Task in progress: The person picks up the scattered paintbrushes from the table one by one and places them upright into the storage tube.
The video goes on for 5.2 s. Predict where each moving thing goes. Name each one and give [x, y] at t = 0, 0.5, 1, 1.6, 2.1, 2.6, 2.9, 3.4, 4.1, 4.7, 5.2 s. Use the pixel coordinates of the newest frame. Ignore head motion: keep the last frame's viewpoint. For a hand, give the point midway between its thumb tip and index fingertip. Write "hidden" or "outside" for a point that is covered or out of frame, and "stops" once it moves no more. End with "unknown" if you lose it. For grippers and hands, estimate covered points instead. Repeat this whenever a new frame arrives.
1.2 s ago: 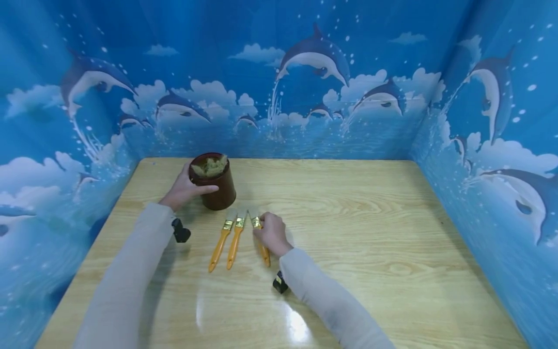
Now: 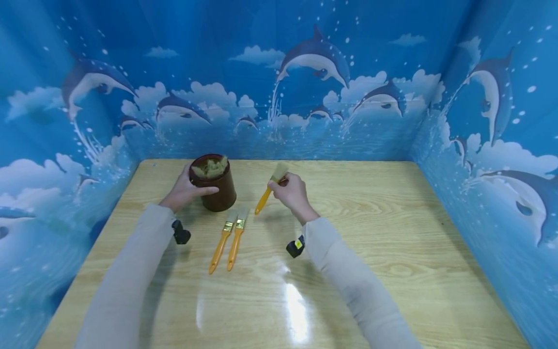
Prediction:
paintbrush with orange handle: [270, 189] [255, 152] [233, 138] [221, 143] [216, 158] stops
paintbrush with orange handle: [236, 238] [236, 238] [236, 238] [236, 238] [236, 238] [236, 238] [236, 238] [236, 238] [237, 239] [250, 237] [265, 227]
right hand: [268, 182] [253, 148] [233, 132] [220, 138] [222, 143] [240, 173] [244, 193] [245, 214] [238, 227] [246, 229] [260, 216]

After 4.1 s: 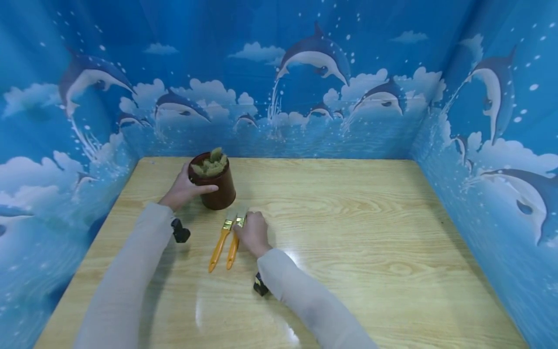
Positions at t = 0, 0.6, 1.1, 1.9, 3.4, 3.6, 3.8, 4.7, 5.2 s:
paintbrush with orange handle: [236, 238] [250, 236] [265, 225] [261, 165] [213, 142] [213, 144] [212, 145] [215, 157] [215, 157]
right hand: [238, 226] [246, 227] [260, 215] [258, 161] [214, 137] [212, 139] [210, 143] [226, 189] [231, 215]

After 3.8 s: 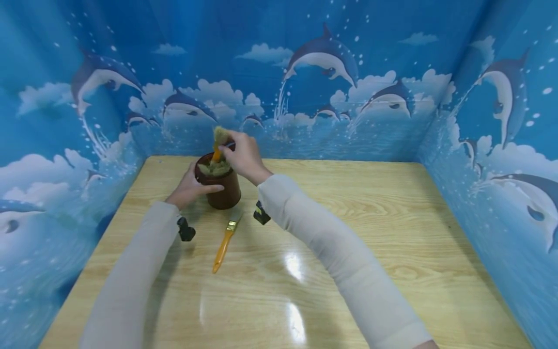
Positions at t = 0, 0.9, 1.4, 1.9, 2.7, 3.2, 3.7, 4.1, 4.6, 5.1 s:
paintbrush with orange handle: [219, 145] [221, 157] [221, 157] hidden hidden hidden hidden hidden hidden hidden
paintbrush with orange handle: [226, 240] [226, 240] [226, 240] [226, 240] [241, 236] [251, 233] [261, 216] [258, 185] [238, 149] [227, 134]
right hand: [217, 143] [232, 189] [236, 215] [228, 229] [237, 230] [247, 227] [258, 206] [256, 177] [240, 145] [226, 131]

